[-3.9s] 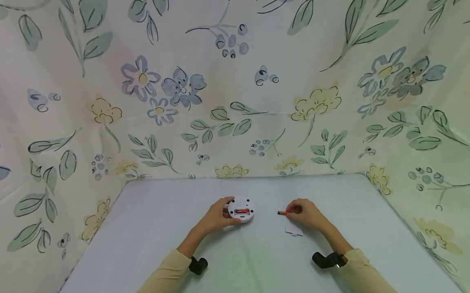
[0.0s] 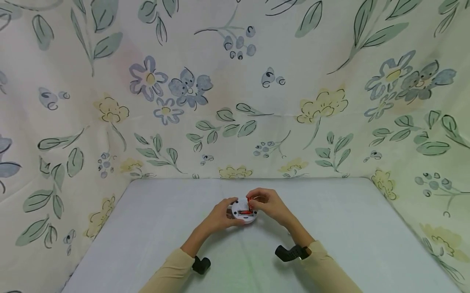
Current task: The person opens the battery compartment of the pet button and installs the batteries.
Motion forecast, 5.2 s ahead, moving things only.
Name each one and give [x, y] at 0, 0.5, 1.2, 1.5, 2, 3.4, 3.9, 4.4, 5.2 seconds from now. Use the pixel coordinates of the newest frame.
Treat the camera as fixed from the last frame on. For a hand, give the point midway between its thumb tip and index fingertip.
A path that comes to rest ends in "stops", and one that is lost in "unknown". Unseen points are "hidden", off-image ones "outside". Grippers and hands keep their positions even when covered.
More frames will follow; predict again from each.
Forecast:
red battery: [249, 202] [245, 204] [241, 207] [240, 208] [245, 214] stops
right hand: [248, 201] [244, 204] [240, 209] [239, 210] [247, 205] [241, 222] [245, 213] [260, 200] [283, 202]

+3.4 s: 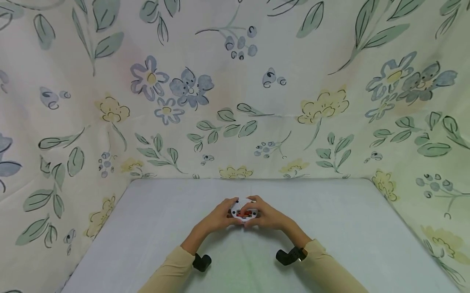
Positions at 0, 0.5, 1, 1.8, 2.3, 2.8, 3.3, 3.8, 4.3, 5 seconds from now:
white battery cover: hidden hidden [298, 233] [298, 233] [298, 233] [298, 233] [298, 233] [300, 230] [298, 221] [282, 214]
right hand: [241, 222] [245, 213] [261, 201] [284, 202] [293, 210] [298, 222] [297, 235] [299, 234] [298, 224] [282, 218]

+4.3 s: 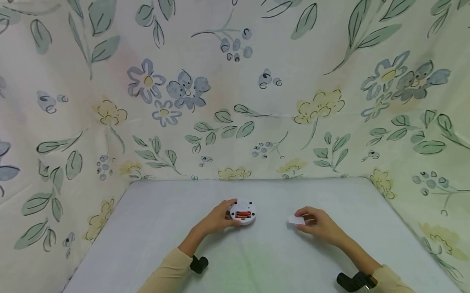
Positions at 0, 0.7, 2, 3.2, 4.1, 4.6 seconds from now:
white battery cover: [296, 221] [280, 214] [257, 215] [248, 215] stops
right hand: [296, 224] [281, 217] [257, 218] [248, 219] stops

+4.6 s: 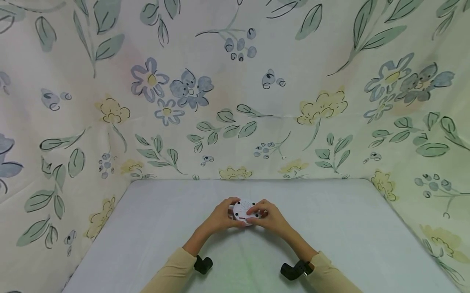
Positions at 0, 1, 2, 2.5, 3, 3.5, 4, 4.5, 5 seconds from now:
right hand: [247, 219] [248, 211] [246, 209] [246, 211] [247, 213] [247, 212] [247, 209] stops

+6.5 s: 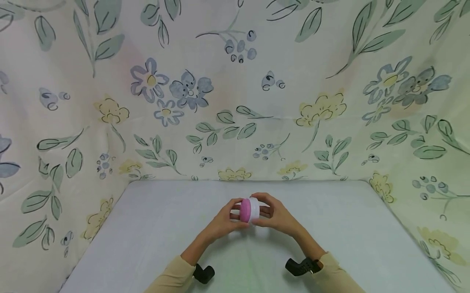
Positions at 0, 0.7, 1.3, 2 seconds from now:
round white and pink pet button: [250, 210] [249, 212] [250, 213] [253, 220]
right hand: [252, 210] [251, 213] [253, 217] [256, 222]

